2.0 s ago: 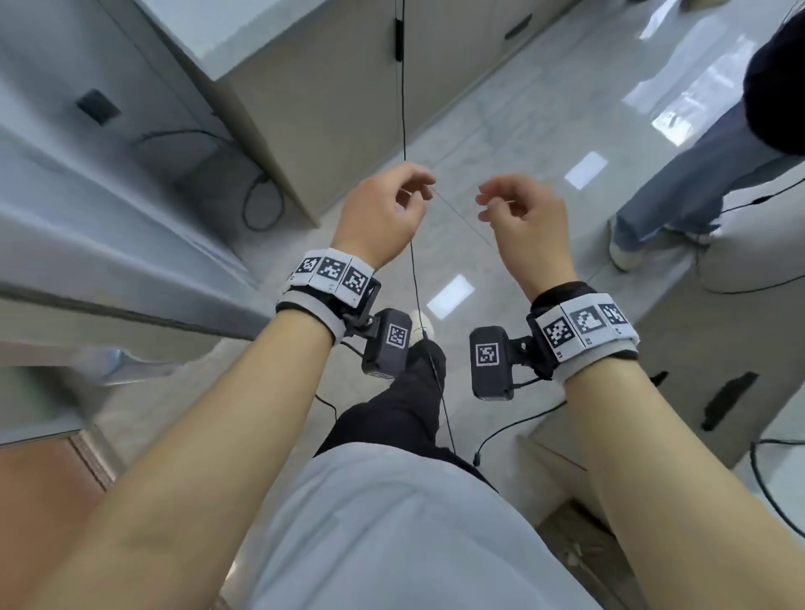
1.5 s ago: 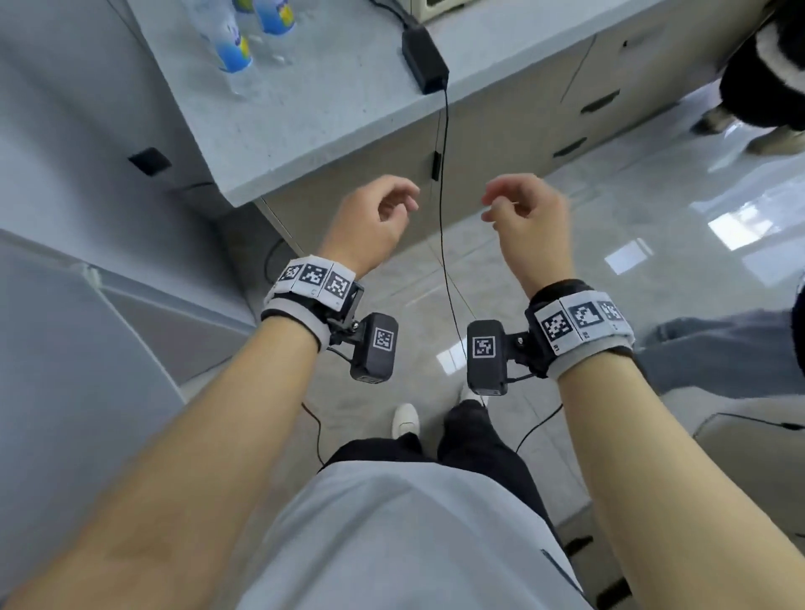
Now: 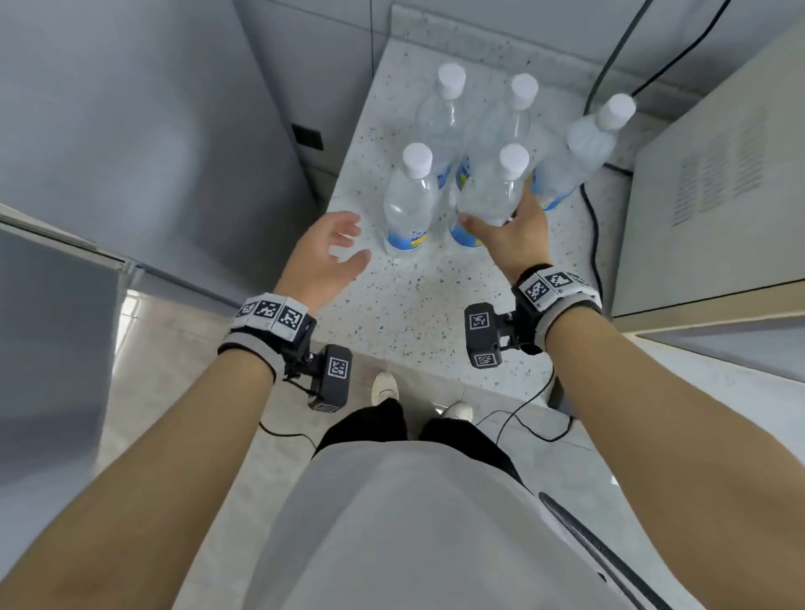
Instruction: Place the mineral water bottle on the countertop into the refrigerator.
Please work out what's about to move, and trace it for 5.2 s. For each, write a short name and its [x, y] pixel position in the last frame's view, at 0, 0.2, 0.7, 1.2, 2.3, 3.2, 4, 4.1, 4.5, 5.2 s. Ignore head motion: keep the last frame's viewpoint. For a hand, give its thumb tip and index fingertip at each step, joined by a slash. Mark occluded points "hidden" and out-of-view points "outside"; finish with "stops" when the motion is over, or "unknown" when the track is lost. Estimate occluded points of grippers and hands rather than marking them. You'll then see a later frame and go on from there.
clear water bottle with blue label: [409, 206] [409, 206] [418, 197] [330, 377] outside outside outside outside outside outside
clear water bottle with blue label: [488, 199] [521, 199] [551, 231] [458, 296] outside outside outside outside outside outside
left hand: [369, 253]/[360, 218] [425, 230]/[383, 167] [453, 230]/[429, 194] [380, 392]/[363, 383] outside outside outside outside outside outside
right hand: [462, 213]/[493, 186] [485, 215]/[512, 193] [513, 244]/[543, 212] [449, 341]/[456, 296] outside outside outside outside outside outside

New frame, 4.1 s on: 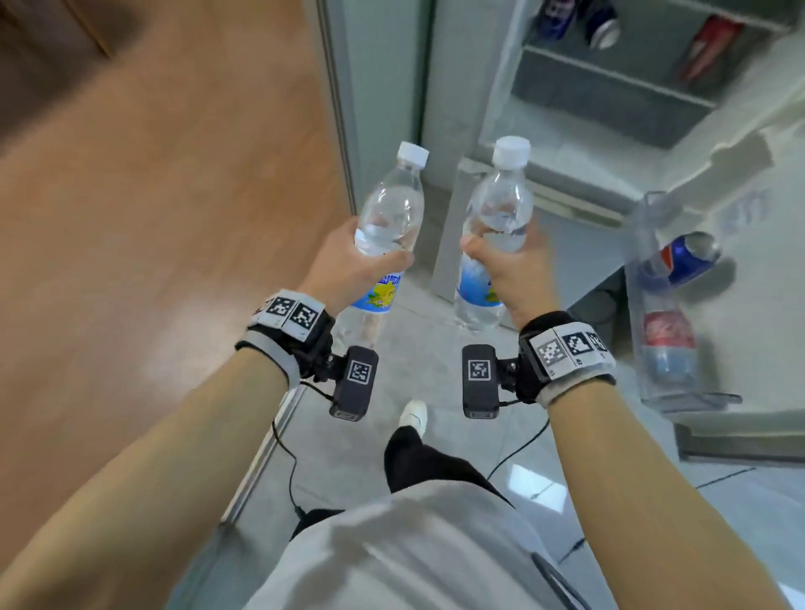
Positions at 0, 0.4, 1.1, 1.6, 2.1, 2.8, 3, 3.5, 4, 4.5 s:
clear water bottle with blue label: [384, 240] [472, 114] [606, 10] outside outside outside outside outside stops
clear water bottle with blue label: [494, 234] [586, 131] [712, 34] outside outside outside stops
left hand: [410, 257]/[398, 240] [490, 120]/[484, 105] outside outside outside outside outside outside outside outside
right hand: [463, 235]/[485, 217] [561, 105]/[588, 100] outside outside outside outside outside outside outside outside

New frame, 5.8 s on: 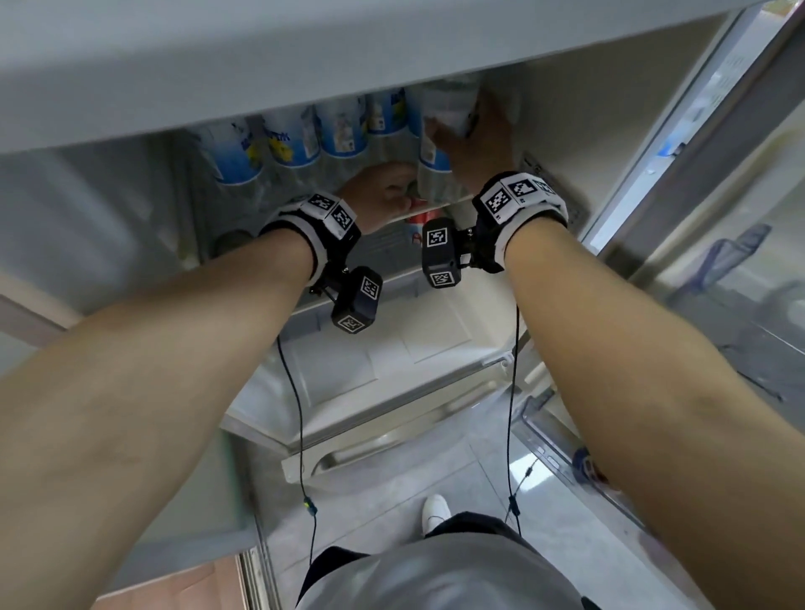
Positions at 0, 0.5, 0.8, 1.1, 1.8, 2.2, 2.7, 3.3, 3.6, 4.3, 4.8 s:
left hand: [400, 211]/[412, 180] [416, 208]/[420, 171] [413, 211]/[424, 180] [401, 214]/[410, 182] [430, 358]/[460, 350] [650, 593]/[688, 594] outside outside outside outside outside
right hand: [426, 121]/[451, 105] [428, 177]/[452, 142] [429, 182]/[449, 148] [452, 188]/[471, 162] [487, 392]/[481, 373] outside outside outside outside outside outside

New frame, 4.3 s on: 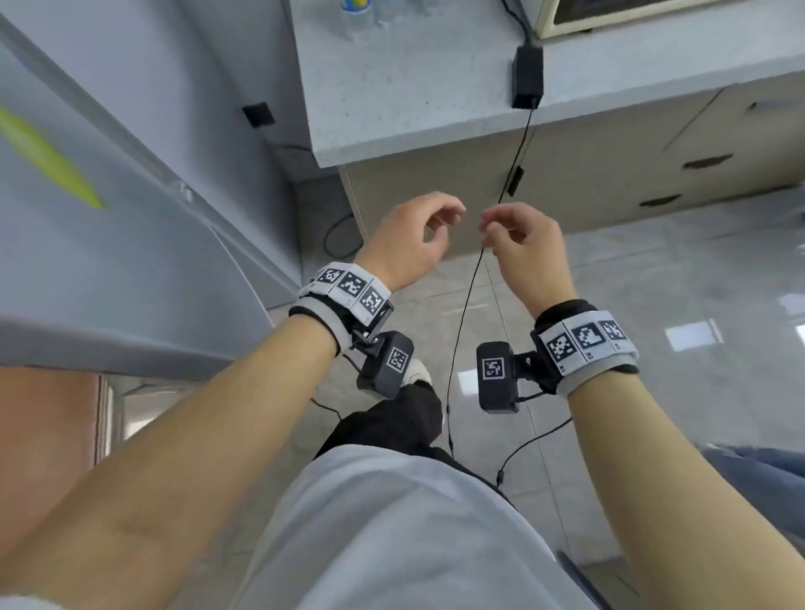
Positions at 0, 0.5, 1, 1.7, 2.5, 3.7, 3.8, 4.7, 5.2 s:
clear water bottle with blue label: hidden outside outside outside outside [390, 110] [386, 132] [194, 424] outside
clear water bottle with blue label: hidden outside outside outside outside [381, 175] [395, 205] [188, 520] outside
left hand: [439, 225]/[461, 210] [465, 81]/[480, 65] [422, 5]/outside outside outside [405, 68]/[390, 73] [424, 104]/[401, 116] [150, 542]/[126, 550] outside
right hand: [494, 228]/[479, 218] [528, 57]/[513, 54] outside outside outside [421, 70]/[394, 55] [423, 98]/[392, 85] [189, 490]/[148, 468] outside

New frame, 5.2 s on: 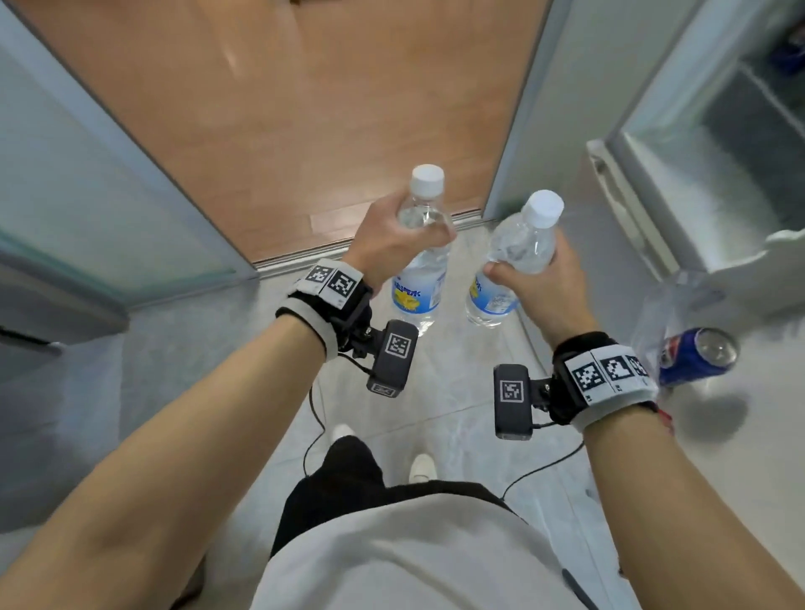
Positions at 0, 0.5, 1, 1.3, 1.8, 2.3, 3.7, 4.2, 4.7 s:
clear water bottle with blue label: [513, 259] [614, 102] [789, 48] outside outside outside outside outside outside
clear water bottle with blue label: [420, 248] [536, 49] outside outside outside outside outside outside outside
left hand: [451, 231]/[444, 212] [570, 45]/[575, 35] outside outside outside outside outside outside outside
right hand: [485, 266]/[511, 236] [589, 109]/[634, 91] [761, 51]/outside outside outside outside outside outside outside

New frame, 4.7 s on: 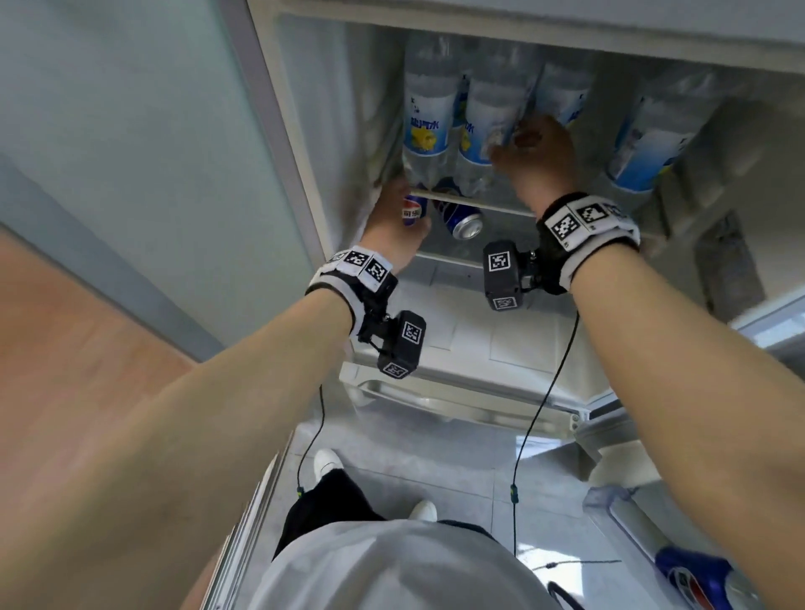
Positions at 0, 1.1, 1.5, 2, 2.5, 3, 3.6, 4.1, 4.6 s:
left hand: [426, 220]/[414, 187] outside outside outside outside outside outside outside outside
right hand: [489, 147]/[506, 150] outside outside outside outside outside outside outside outside

